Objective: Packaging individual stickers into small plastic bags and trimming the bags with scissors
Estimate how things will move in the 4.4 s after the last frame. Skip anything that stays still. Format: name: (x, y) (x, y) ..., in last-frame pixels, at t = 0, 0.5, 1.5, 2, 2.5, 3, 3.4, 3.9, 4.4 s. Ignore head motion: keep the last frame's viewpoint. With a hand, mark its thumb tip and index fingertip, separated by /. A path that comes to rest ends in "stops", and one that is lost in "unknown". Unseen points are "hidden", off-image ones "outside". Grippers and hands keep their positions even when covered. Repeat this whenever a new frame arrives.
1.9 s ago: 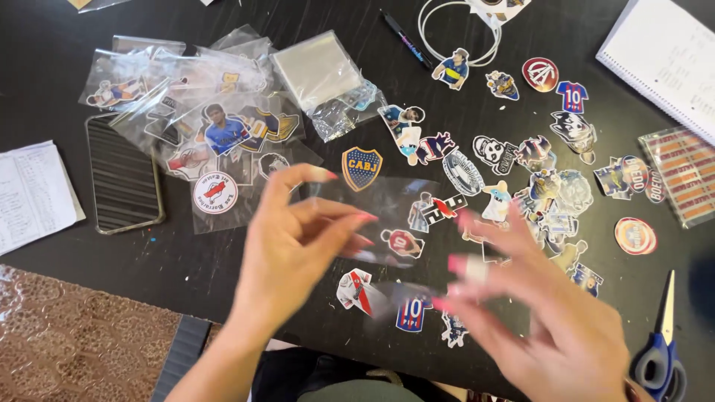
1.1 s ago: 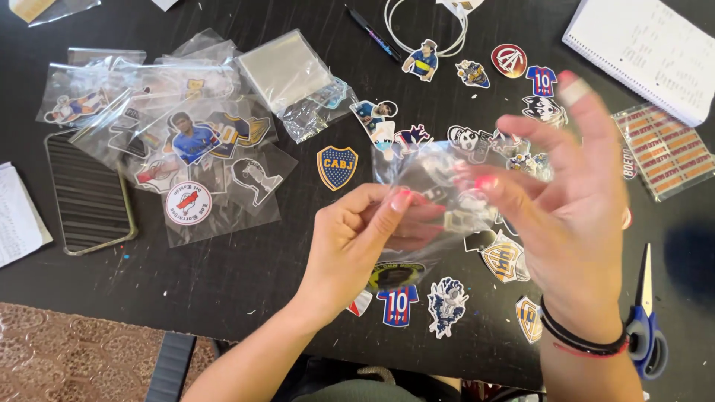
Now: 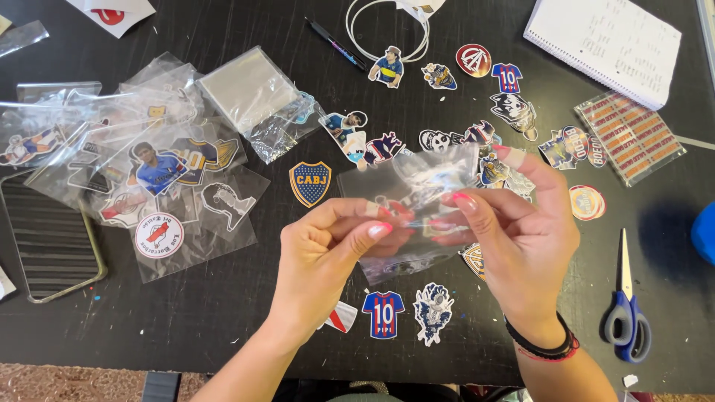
clear plastic bag with round yellow sticker: (408, 214) (411, 223) (390, 173) (403, 184) (428, 220) (432, 223) (427, 222) (438, 234) (443, 236)
blue-handled scissors: (626, 301) (626, 301) (622, 302) (579, 333) (547, 258) (546, 264) (543, 254) stops
left hand: (382, 227)/(380, 214) (385, 223)/(405, 216) (361, 171)/(384, 172) (384, 187)/(404, 194) (404, 223)/(424, 226) (408, 227)/(429, 229) (409, 228)/(427, 231) (423, 241)/(447, 238) (427, 245)/(458, 229)
right hand: (470, 200)/(506, 157) (531, 224)/(562, 176) (624, 331)/(621, 341) (576, 364)/(539, 321) (546, 328)/(597, 291) (541, 331)/(589, 298) (545, 301)/(554, 290) (530, 312)/(565, 289) (531, 305)/(563, 289)

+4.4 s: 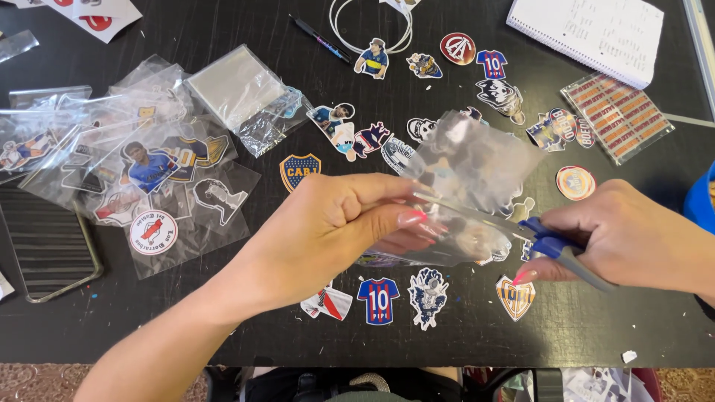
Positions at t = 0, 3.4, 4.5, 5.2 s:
clear plastic bag with round yellow sticker: (436, 218) (152, 186) stops
blue-handled scissors: (534, 237) (664, 255) stops
pack of clear plastic bags: (241, 94) (241, 94) (236, 77) (238, 64)
left hand: (413, 216)/(444, 202) (79, 287)/(95, 280) (282, 123)/(268, 82) (264, 101)/(265, 91)
right hand: (525, 281)/(557, 265) (613, 395)/outside (451, 304)/(432, 313) (379, 276)/(388, 292)

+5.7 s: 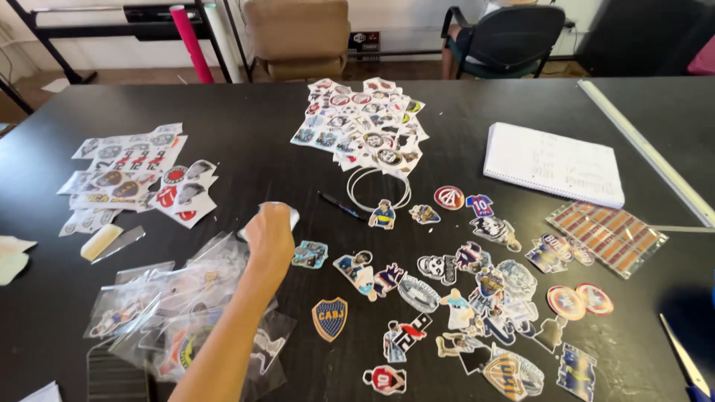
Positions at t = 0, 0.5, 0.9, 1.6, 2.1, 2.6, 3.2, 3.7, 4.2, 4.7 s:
blue and gold CABJ shield sticker: (328, 317) (328, 317) (328, 317) (328, 317) (328, 317) (328, 317) (328, 317) (356, 297) (378, 347) (368, 368)
pack of clear plastic bags: (271, 221) (294, 249) stops
left hand: (275, 223)/(281, 226) outside outside unknown

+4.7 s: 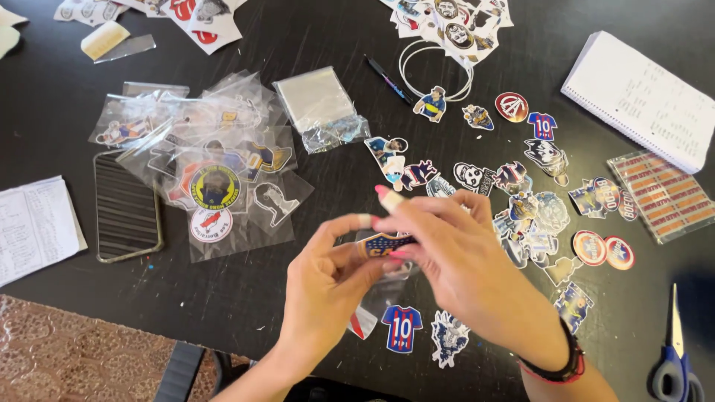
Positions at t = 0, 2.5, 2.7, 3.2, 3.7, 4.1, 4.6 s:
blue and gold CABJ shield sticker: (385, 246) hidden (314, 303) stops
clear plastic bag: (382, 285) hidden (316, 261) stops
pack of clear plastic bags: (318, 107) (318, 107) (318, 107) (317, 105) (314, 111) (312, 111) (298, 105)
right hand: (402, 247)/(391, 203) (512, 251)/(516, 211) (482, 262)/(487, 229) (331, 156)/(317, 138) (308, 141)/(311, 150) (306, 141)/(307, 148) (317, 104)/(303, 89)

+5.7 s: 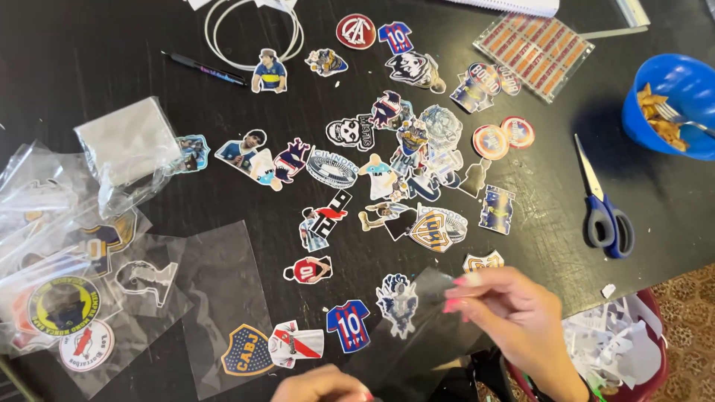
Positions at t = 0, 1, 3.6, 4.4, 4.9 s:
clear plastic bag: (413, 335) (372, 323) (360, 362) hidden hidden
round BOEDO sticker: (508, 80) (508, 80) (508, 80) (511, 67) (513, 61)
packet of orange striped labels: (533, 50) (533, 50) (533, 50) (544, 38) (568, 29)
left hand: (362, 391)/(365, 396) (298, 358)/(279, 348) (340, 370)/(330, 347) unknown
right hand: (459, 308)/(461, 287) (443, 310)/(462, 294) (380, 357)/(387, 336) (536, 77)/(532, 68) (503, 66)/(548, 15)

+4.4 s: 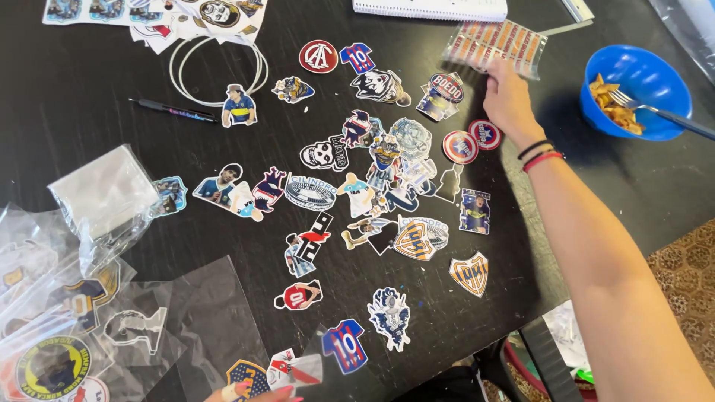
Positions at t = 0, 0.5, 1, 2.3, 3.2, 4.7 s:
clear plastic bag: hidden hidden (339, 381) (338, 350) (310, 293) (271, 373)
round BOEDO sticker: (472, 74) (473, 68) (444, 92) (341, 367) (283, 327) outside
packet of orange striped labels: (495, 47) (516, 37) (497, 50) stops
right hand: (495, 82)/(490, 73) (463, 74)/(498, 22) (438, 99)/(452, 56) (339, 373)/(338, 350) (334, 294)/(362, 285) (300, 318)/(287, 283)

